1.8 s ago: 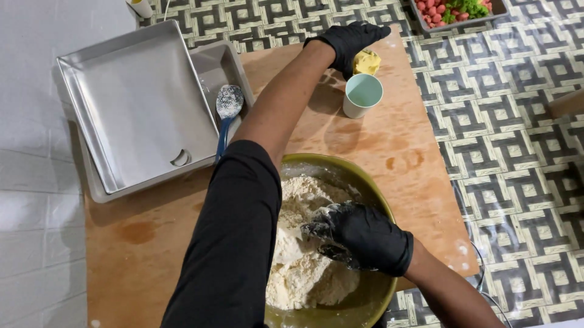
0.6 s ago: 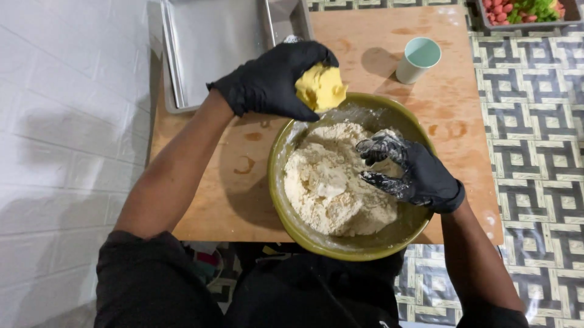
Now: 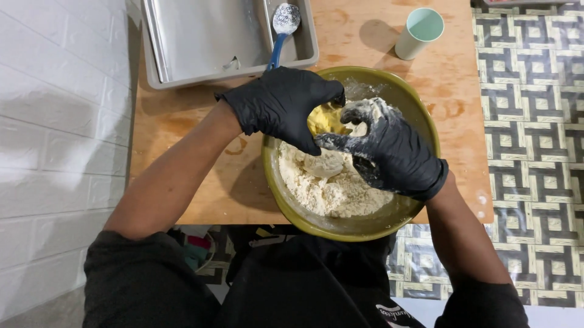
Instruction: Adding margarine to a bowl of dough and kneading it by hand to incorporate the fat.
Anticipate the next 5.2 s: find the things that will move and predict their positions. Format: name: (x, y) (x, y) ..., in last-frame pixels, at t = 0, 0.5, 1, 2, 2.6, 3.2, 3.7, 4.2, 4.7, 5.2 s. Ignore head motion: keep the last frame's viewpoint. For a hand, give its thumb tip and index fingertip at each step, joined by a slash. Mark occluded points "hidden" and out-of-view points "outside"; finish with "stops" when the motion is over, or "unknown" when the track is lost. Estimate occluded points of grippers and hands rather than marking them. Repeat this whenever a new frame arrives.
small metal cup of margarine: (325, 119) (323, 121) (328, 119) (331, 119) (338, 119) (324, 109) (329, 126) (329, 118) (330, 105) (359, 21)
scooped lump of yellow margarine: hidden hidden hidden hidden (355, 138) (357, 178) (379, 190) stops
left hand: (320, 158)/(347, 91) (315, 154)/(344, 88) (322, 154)/(355, 69) (331, 148)/(343, 88) (346, 143)/(355, 88) (328, 126)/(348, 77) (330, 153)/(356, 84) (331, 143)/(354, 74) (327, 128)/(354, 67) (363, 49)/outside
right hand: (356, 147)/(332, 127) (364, 152)/(345, 119) (360, 154)/(343, 110) (363, 165)/(350, 111) (375, 156)/(363, 118) (374, 195)/(356, 175) (369, 147)/(367, 112) (359, 152)/(358, 127) (350, 155)/(342, 129) (381, 203)/(368, 175)

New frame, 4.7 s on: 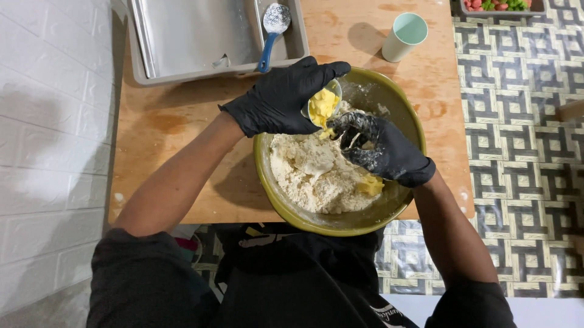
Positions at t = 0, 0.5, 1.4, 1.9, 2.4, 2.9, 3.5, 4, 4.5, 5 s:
small metal cup of margarine: (322, 103) (348, 23) (358, 33) stops
large olive-green mixing bowl: (339, 151) (339, 151) (339, 151) (339, 151) (339, 151) (339, 151) (339, 151) (339, 151) (318, 148) (315, 149)
crumbly pale dough: (325, 165) (325, 165) (327, 157) (329, 155) (327, 157) (328, 145) (317, 160) (312, 161) (301, 154) (305, 157)
gray tray holding metal pans and blue spoon: (216, 36) (216, 36) (216, 36) (216, 36) (216, 36) (216, 36) (216, 36) (218, 39) (199, 53) (199, 53)
left hand: (318, 127)/(345, 66) (352, 51)/outside (317, 33)/(305, 21) (258, 124)/(255, 131) (360, 33)/(365, 17) unknown
right hand: (342, 153)/(333, 127) (370, 200)/(358, 174) (342, 168)/(335, 149) (374, 179)/(354, 150) (369, 184)/(347, 165) (371, 182)/(349, 154) (331, 177)/(314, 147) (327, 172)/(313, 149) (333, 165)/(325, 143) (329, 172)/(318, 158)

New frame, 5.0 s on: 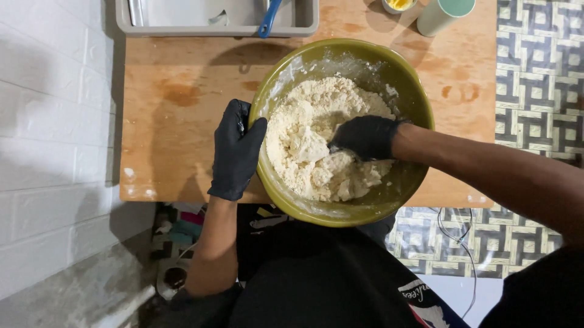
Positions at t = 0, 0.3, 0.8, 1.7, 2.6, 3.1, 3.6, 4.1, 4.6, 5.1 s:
large olive-green mixing bowl: (341, 132) (335, 122) (331, 111) (334, 111) (337, 111) (335, 111) (336, 114) (335, 114) (336, 112) (337, 109)
crumbly pale dough: (328, 139) (325, 129) (319, 119) (321, 120) stops
left hand: (264, 120)/(256, 120) (261, 96)/(252, 92) (263, 63)/(252, 70) (263, 66)/(259, 67) (265, 65)/(256, 72) (263, 65)/(260, 68) stops
right hand: (348, 155)/(337, 139) (378, 126)/(355, 109) (364, 128)/(342, 120) (365, 143)/(344, 133) (328, 153)/(297, 145) (379, 134)/(344, 136) (331, 145)/(324, 135) (322, 156)/(290, 159) (374, 142)/(344, 141) (327, 126)/(321, 124)

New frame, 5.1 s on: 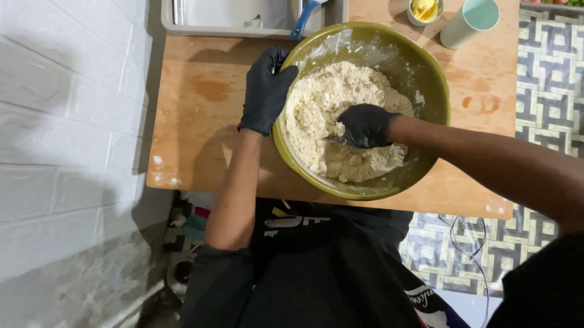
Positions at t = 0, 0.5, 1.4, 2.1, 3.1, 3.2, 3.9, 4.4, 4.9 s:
large olive-green mixing bowl: (360, 111) (361, 113) (360, 113) (359, 116) (371, 121) (367, 125) (366, 123) (366, 123) (374, 116)
crumbly pale dough: (343, 121) (345, 124) (343, 123) (342, 125) (353, 131) (351, 135) (350, 133) (350, 128) (352, 124)
left hand: (295, 67)/(291, 70) (296, 69)/(291, 72) (295, 69)/(293, 68) (297, 71)/(287, 61) (298, 100)/(290, 102) (297, 102)/(287, 106) (294, 103)/(285, 109) (295, 102)/(286, 105) (302, 118)/(291, 120)
right hand: (346, 130)/(340, 128) (382, 147)/(365, 140) (366, 141)/(352, 138) (362, 159)/(346, 143) (365, 163)/(355, 138) (367, 161)/(357, 137) (369, 167)/(354, 130) (350, 152)/(338, 143) (384, 145)/(371, 114)

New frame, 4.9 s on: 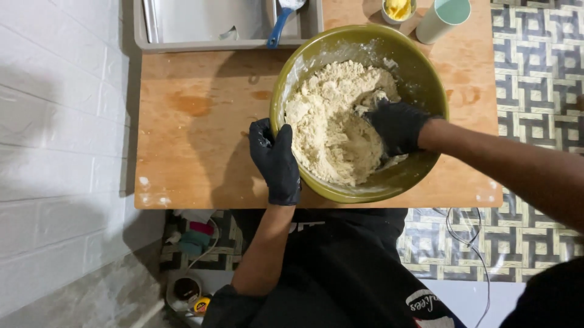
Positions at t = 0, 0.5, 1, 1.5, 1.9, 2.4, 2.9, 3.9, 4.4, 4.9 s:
left hand: (287, 122)/(277, 125) (286, 121)/(278, 126) (283, 121)/(274, 125) (289, 103)/(278, 105) (293, 78)/(287, 71) (296, 77)/(291, 62) (294, 79)/(289, 63) (299, 78)/(295, 63) (308, 65)/(303, 57) (307, 66)/(299, 56)
right hand: (374, 140)/(358, 110) (366, 137)/(360, 112) (343, 133)/(332, 105) (374, 162)/(356, 141) (345, 151)/(338, 143) (345, 135)/(326, 113) (360, 141)/(342, 116) (371, 166)/(348, 145) (334, 140)/(321, 126) (324, 135)/(309, 118)

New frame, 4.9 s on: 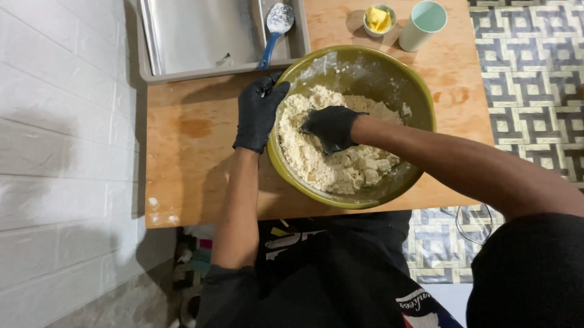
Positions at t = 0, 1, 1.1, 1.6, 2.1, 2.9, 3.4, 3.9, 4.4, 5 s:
large olive-green mixing bowl: (351, 127) (351, 126) (352, 124) (352, 124) (352, 125) (355, 130) (360, 135) (362, 139) (360, 133) (357, 142)
crumbly pale dough: (336, 141) (335, 137) (336, 136) (337, 141) (338, 140) (343, 146) (338, 149) (340, 158) (340, 151) (328, 155)
left hand: (295, 83)/(288, 75) (297, 83)/(292, 75) (297, 83)/(293, 77) (288, 101)/(282, 89) (283, 129)/(270, 121) (327, 189)/(330, 189) (339, 193)/(339, 190) (337, 202)/(334, 196) (336, 201)/(330, 192) (310, 202)/(303, 189)
right hand: (322, 146)/(306, 131) (353, 187)/(347, 175) (345, 181)/(341, 170) (335, 139)/(321, 112) (367, 144)/(348, 123) (371, 133)/(367, 116) (349, 170)/(349, 130) (346, 125)/(341, 105) (358, 144)/(349, 148) (335, 180)/(333, 173)

